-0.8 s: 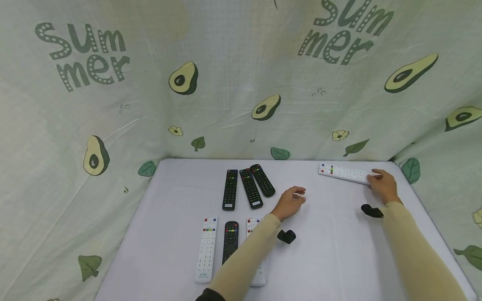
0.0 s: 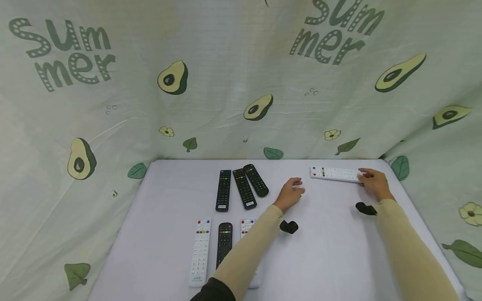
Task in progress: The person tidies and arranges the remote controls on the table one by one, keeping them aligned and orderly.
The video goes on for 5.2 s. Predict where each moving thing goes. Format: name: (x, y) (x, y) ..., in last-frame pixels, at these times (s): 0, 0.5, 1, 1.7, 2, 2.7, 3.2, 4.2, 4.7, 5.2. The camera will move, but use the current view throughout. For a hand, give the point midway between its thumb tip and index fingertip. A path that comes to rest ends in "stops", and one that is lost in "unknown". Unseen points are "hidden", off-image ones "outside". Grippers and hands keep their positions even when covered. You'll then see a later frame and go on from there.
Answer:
white remote control: (337, 174) (334, 177) (331, 181) (327, 188) (321, 193) (306, 209) (290, 227) (279, 249) (277, 252) (277, 253)
left hand: (306, 185) (307, 183) (306, 184) (304, 187) (298, 188) (282, 191) (274, 200) (276, 216) (277, 219) (277, 221)
right hand: (365, 174) (361, 176) (358, 179) (356, 188) (352, 196) (332, 220) (308, 248) (292, 276) stops

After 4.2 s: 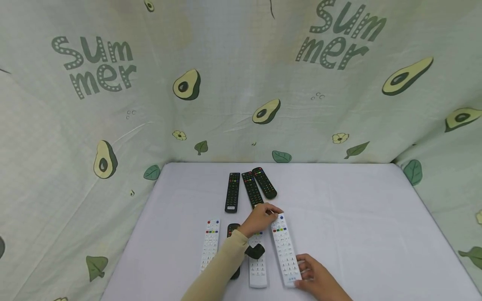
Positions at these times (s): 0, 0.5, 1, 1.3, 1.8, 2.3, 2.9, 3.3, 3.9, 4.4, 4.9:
left hand: (283, 216) (283, 219) (283, 222) (284, 224) (285, 226) (282, 220) (272, 210) (260, 199) (256, 188) (258, 179) (258, 172)
right hand: (297, 276) (295, 280) (295, 279) (295, 277) (296, 276) (299, 249) (292, 213) (285, 200) (276, 192) stops

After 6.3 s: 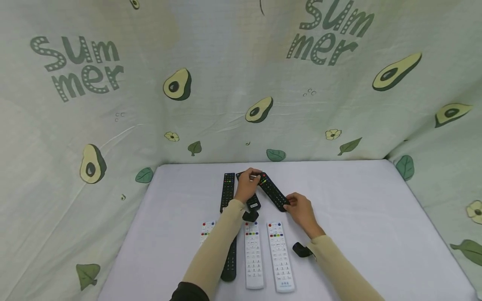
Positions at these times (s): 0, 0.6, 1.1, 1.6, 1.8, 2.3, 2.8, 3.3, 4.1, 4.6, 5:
rounded black remote control: (273, 191) (287, 206) (295, 222) (300, 235) (301, 240) (304, 249) (305, 252) stops
left hand: (263, 175) (278, 186) (287, 199) (294, 211) (298, 216) (304, 225) (307, 228) (305, 226) (277, 208) (257, 201) (245, 195)
right hand: (289, 204) (303, 220) (310, 238) (313, 253) (314, 260) (314, 268) (315, 271) (319, 258) (292, 214) (274, 203) (263, 198)

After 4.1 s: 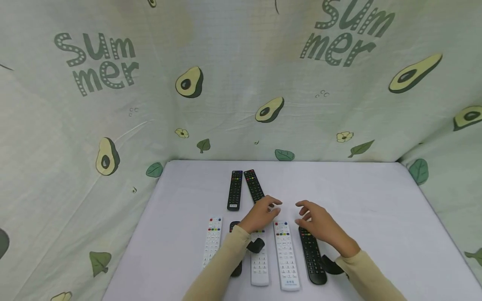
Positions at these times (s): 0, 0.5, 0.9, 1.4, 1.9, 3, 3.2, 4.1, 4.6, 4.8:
black remote with red button and white label: (255, 188) (255, 188) (255, 188) (254, 189) (254, 189) (259, 191) (260, 191) (264, 192) (278, 194) (288, 199)
left hand: (284, 208) (265, 200) (252, 194) (244, 190) (247, 185) (252, 177) (253, 176) (252, 172) (264, 173) (273, 177)
right hand: (299, 215) (281, 203) (271, 198) (264, 199) (263, 200) (269, 203) (270, 203) (278, 206) (295, 210) (305, 216)

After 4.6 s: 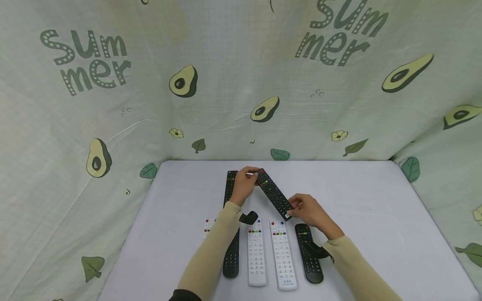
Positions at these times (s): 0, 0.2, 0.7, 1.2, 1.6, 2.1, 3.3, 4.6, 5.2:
black remote with red button and white label: (274, 194) (284, 199) (304, 214) (321, 227) (329, 236) (336, 248) (337, 252) stops
left hand: (260, 173) (269, 176) (290, 188) (311, 199) (322, 207) (333, 217) (330, 219) (255, 188) (232, 182)
right hand: (291, 210) (301, 215) (321, 234) (339, 250) (346, 261) (349, 273) (355, 265) (285, 218) (257, 207)

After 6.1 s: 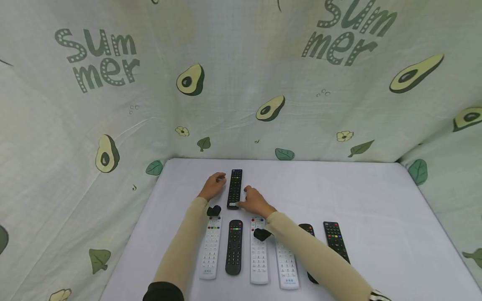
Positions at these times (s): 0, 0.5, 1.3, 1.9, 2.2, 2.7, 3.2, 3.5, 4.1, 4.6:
black remote with blue button and white label: (235, 189) (235, 189) (232, 189) (228, 189) (231, 189) (248, 190) (272, 200) (289, 206) (315, 221) (338, 232)
left hand: (226, 178) (228, 172) (226, 170) (219, 168) (220, 168) (233, 169) (255, 178) (269, 183) (296, 196) (319, 204)
right hand: (241, 199) (238, 198) (237, 203) (236, 205) (241, 205) (260, 206) (289, 216) (305, 222) (335, 239) (357, 254)

